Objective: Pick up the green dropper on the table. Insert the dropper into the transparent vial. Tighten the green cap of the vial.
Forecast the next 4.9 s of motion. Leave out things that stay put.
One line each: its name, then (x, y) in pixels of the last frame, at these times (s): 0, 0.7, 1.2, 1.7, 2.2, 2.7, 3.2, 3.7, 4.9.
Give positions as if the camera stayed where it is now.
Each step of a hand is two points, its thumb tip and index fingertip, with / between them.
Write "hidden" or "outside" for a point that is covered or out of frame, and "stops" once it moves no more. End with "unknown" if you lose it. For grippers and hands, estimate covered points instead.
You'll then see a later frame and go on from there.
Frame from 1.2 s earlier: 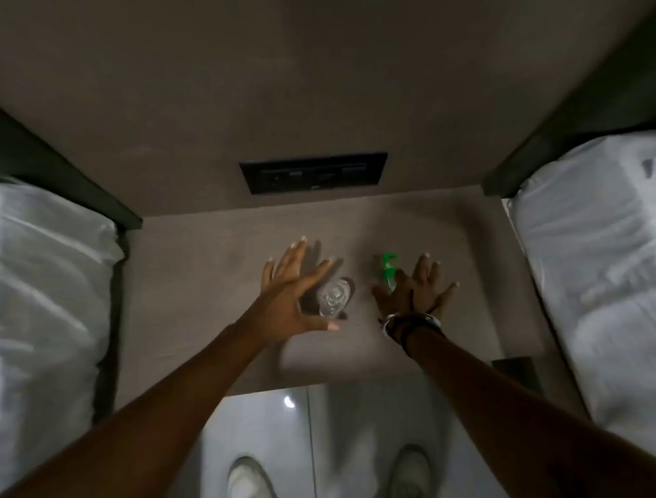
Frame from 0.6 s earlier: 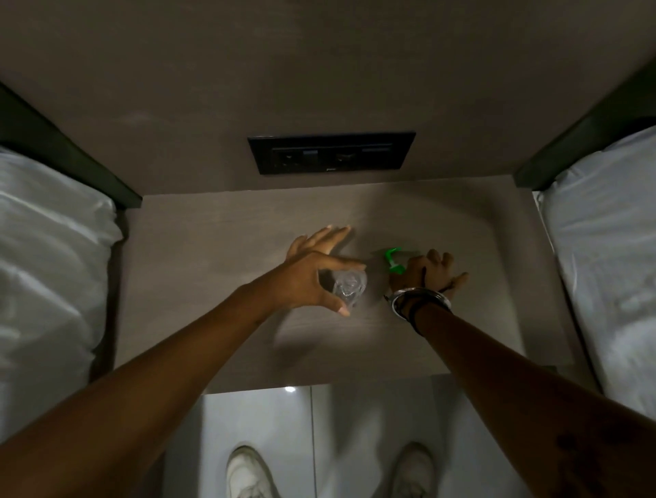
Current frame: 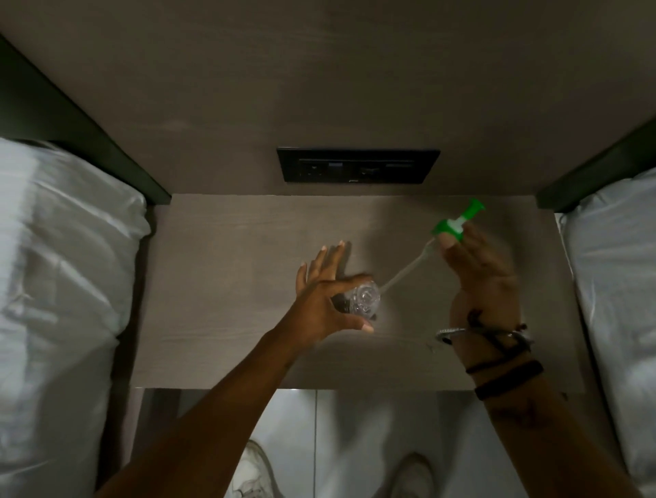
green pump dropper cap: (451, 227) (372, 289) stops
right hand: (442, 233)/(447, 221) (362, 303)/(374, 282) (351, 307)/(371, 279) (342, 313)/(368, 271) (357, 302)/(361, 279) (348, 311)/(374, 271) (354, 310)/(364, 268) (363, 308)/(366, 276) (359, 309)/(370, 288)

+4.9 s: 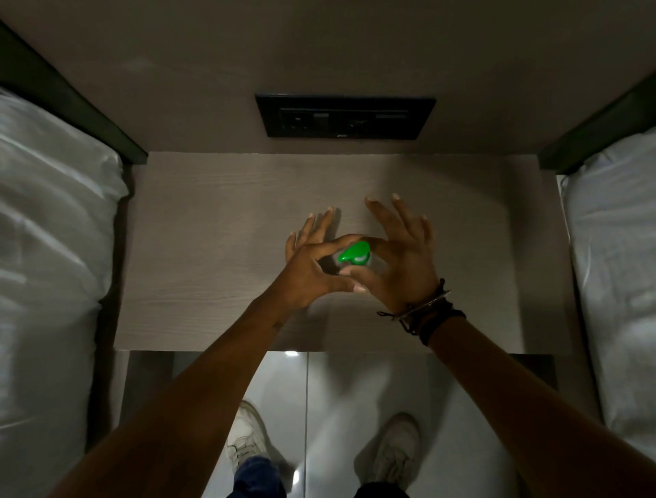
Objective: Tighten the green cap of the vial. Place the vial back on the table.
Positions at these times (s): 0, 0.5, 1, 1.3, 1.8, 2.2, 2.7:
green pump dropper cap: (357, 254) (357, 253) (357, 252) (356, 245) (345, 244) (348, 245) (343, 247)
left hand: (361, 286)/(361, 235) (359, 284)/(358, 242) (363, 288)/(364, 243) (348, 294)/(347, 243) (341, 272)/(342, 240) (343, 275)/(341, 238) (341, 273)/(338, 237)
right hand: (344, 270)/(356, 248) (333, 266)/(345, 237) (350, 266)/(347, 239) (341, 263)/(351, 242) (326, 261)/(348, 235) (356, 238)/(342, 219) (356, 257)/(343, 240)

